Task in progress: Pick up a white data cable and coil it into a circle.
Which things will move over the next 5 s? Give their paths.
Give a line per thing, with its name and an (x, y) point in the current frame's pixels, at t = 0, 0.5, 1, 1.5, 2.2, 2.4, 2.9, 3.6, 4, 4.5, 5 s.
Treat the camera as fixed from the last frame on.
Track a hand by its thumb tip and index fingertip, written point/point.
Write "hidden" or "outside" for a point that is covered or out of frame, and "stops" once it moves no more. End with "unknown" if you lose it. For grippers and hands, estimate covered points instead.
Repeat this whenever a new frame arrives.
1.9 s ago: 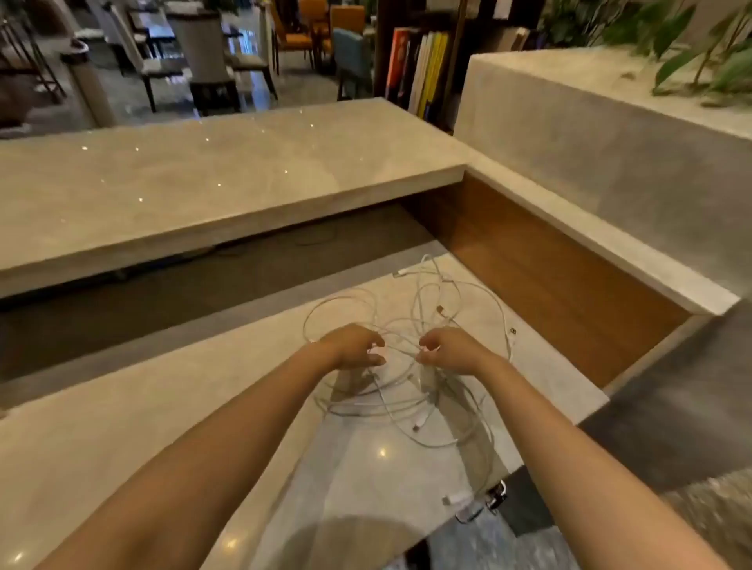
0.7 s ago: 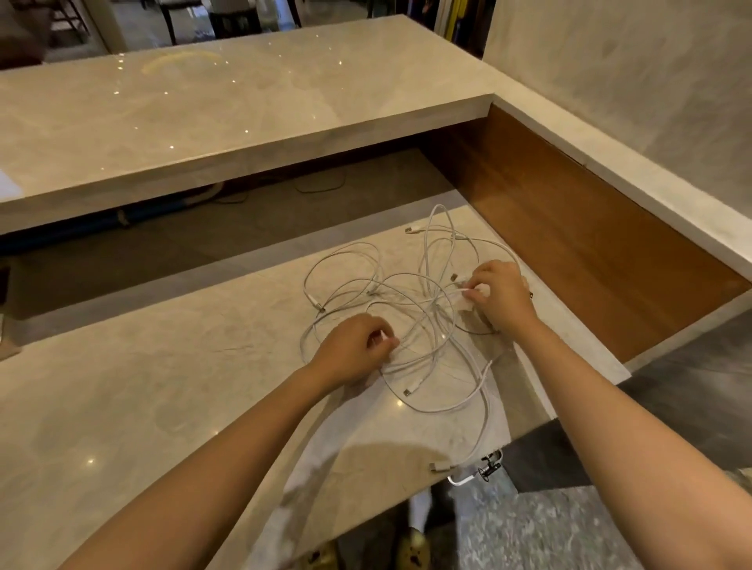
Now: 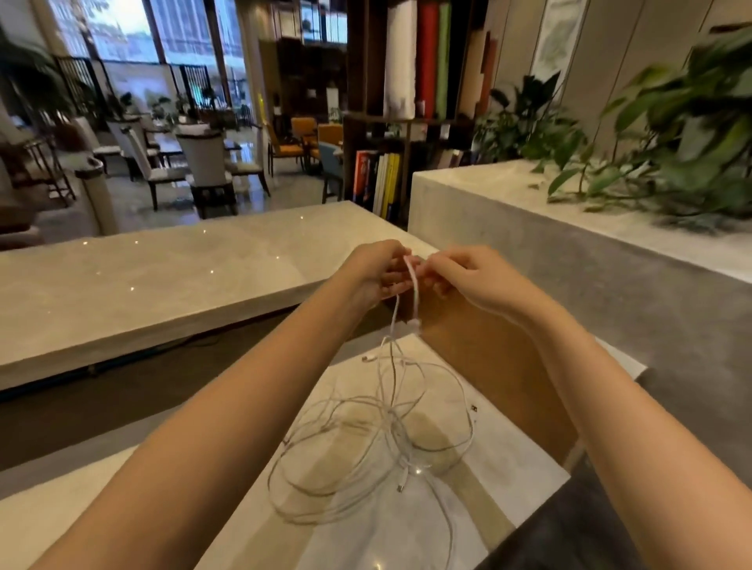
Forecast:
white data cable: (402, 300) (397, 194) (346, 243) (399, 206) (347, 268) (384, 272) (370, 281) (359, 297) (358, 298) (346, 299) (349, 304)
left hand: (406, 253)/(417, 257) (363, 129)/(403, 140) (378, 151)/(394, 158) (369, 179)/(397, 189) (364, 226)/(386, 225) (368, 239)/(377, 272) (366, 246)/(358, 273) (328, 288)/(347, 287) (327, 291)/(338, 283) (331, 286)/(324, 287) (327, 273)/(357, 284)
right hand: (426, 254)/(416, 272) (414, 226)/(403, 256) (370, 286)/(377, 303) (424, 180)/(421, 206) (348, 278)/(344, 279) (370, 216)/(367, 204) (367, 247)/(350, 249) (376, 262)/(366, 276) (376, 264)/(366, 279) (365, 272)/(347, 284) (375, 274)/(358, 287)

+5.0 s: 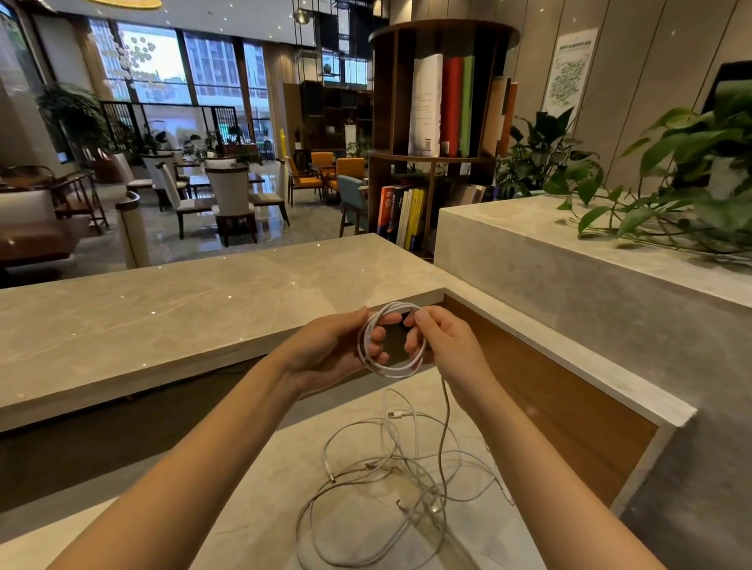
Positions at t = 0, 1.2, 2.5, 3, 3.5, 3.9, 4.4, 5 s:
white data cable: (394, 341) (389, 323) (352, 328) (365, 343) (391, 351) (400, 358) (389, 368) (380, 396)
left hand: (374, 311)/(403, 322) (360, 310)/(376, 310) (328, 309)/(336, 303) (341, 331)/(354, 324) (369, 337)/(385, 334) (387, 339)/(398, 331) (388, 332)/(396, 346) (386, 374)/(397, 377)
right hand: (418, 311)/(401, 324) (395, 333)/(380, 335) (408, 371)/(400, 388) (381, 357)/(368, 350) (397, 367)/(385, 362) (414, 362)/(418, 342) (394, 341)/(398, 339) (385, 327)/(384, 323)

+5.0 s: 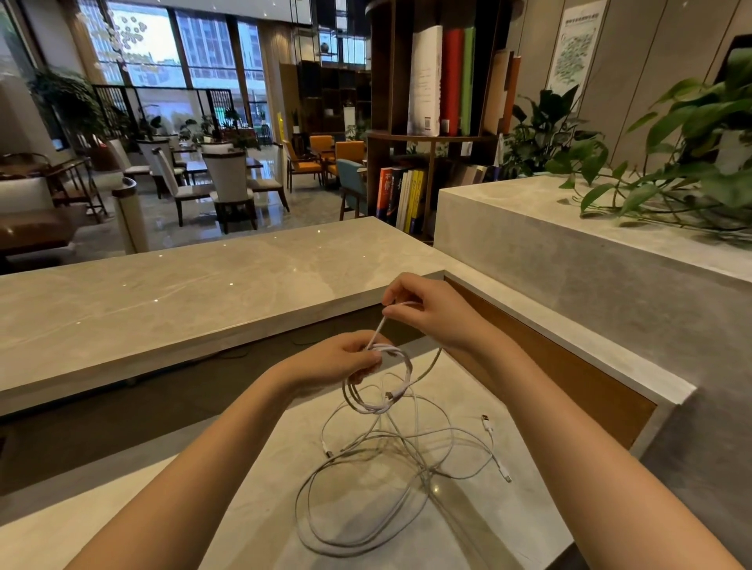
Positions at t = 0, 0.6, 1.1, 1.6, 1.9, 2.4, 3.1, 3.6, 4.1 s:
white data cable: (377, 376) (368, 373) (379, 362) (401, 348) (396, 339) (390, 344) (391, 348) (371, 336) (375, 345)
left hand: (384, 354)/(395, 358) (361, 331)/(370, 345) (370, 324)/(373, 330) (389, 311)/(400, 302) (386, 308)/(394, 291) (372, 313)/(387, 316) (367, 325)/(386, 319) (348, 319)/(364, 309) (359, 329)/(374, 322)
right hand: (383, 308)/(381, 303) (381, 344)/(381, 354) (390, 340)/(380, 344) (418, 329)/(413, 337) (418, 325)/(414, 332) (406, 359)/(400, 365) (391, 364)/(392, 356) (378, 380)/(371, 376) (390, 370)/(386, 369)

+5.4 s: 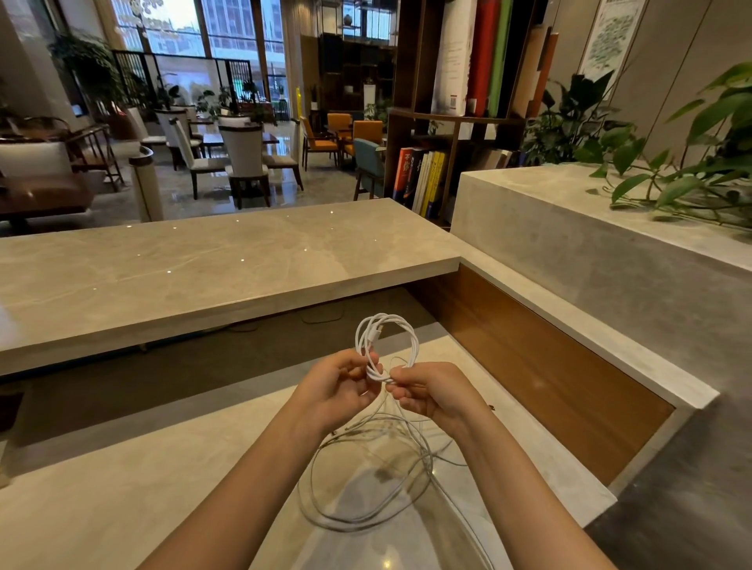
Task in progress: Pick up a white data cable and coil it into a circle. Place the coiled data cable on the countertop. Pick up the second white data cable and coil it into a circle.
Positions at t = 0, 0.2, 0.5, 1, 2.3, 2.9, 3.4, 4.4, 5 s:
white data cable: (387, 347) (384, 351) (384, 354) (384, 371) (556, 473) (548, 476) stops
white data cable: (370, 479) (370, 479) (370, 479) (370, 479) (370, 479) (385, 488) (393, 465) (421, 328) (426, 204)
left hand: (373, 367)/(381, 359) (373, 353)/(373, 356) (369, 342)/(380, 349) (373, 348)/(386, 354) (467, 421)/(464, 424) (446, 406)/(447, 405) (377, 420)/(387, 415) (409, 233)/(425, 259) (392, 153)/(408, 187)
right hand: (389, 375)/(384, 380) (387, 379)/(383, 384) (385, 384)/(379, 389) (407, 357)/(397, 363) (580, 489)/(582, 504) (512, 449)/(502, 441) (442, 427)/(441, 430) (409, 269)/(403, 254) (448, 224)/(435, 250)

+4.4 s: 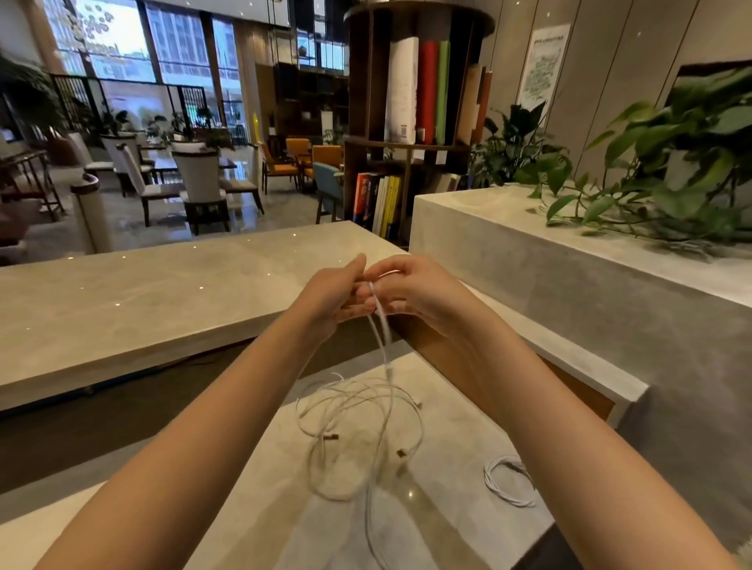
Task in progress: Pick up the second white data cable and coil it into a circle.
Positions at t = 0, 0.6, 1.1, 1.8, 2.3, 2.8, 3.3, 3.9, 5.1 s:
white data cable: (382, 347) (378, 229) (356, 254) (326, 260) (345, 288) (326, 292) (334, 303) (340, 322) (322, 341)
left hand: (365, 256)/(382, 280) (342, 184)/(359, 215) (284, 195)/(318, 182) (324, 261)/(329, 268) (339, 261)/(358, 283) (306, 211)/(332, 207) (346, 280)/(358, 307) (322, 283)/(327, 301) (291, 301)/(309, 326)
right hand: (366, 291)/(360, 277) (401, 247)/(390, 271) (386, 320)/(375, 337) (361, 271)/(356, 260) (378, 242)/(369, 242) (343, 365)/(340, 375) (351, 263)/(361, 257) (352, 289)/(343, 302) (337, 354)/(337, 351)

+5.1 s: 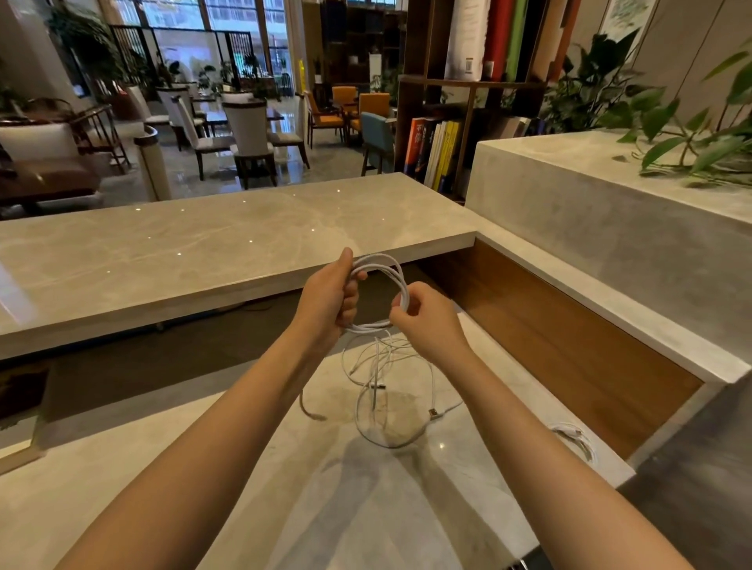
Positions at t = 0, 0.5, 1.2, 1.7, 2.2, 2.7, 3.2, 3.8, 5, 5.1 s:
white data cable: (376, 294) (384, 288) (362, 283) (379, 297) (388, 303) (391, 328) (381, 329) (375, 341) (385, 347) (388, 347)
left hand: (347, 250)/(365, 276) (373, 244)/(373, 270) (339, 234)/(348, 264) (342, 261)/(357, 281) (363, 282)/(368, 298) (376, 308)/(390, 313) (374, 297)/(359, 318) (373, 297)/(373, 325) stops
right hand: (393, 307)/(392, 304) (391, 317)/(384, 294) (421, 307)/(413, 324) (395, 328)/(385, 327) (407, 305)/(400, 294) (410, 329)/(400, 331) (396, 327)/(392, 317) (386, 327)/(383, 336) (397, 335)/(384, 340) (396, 337)/(383, 345)

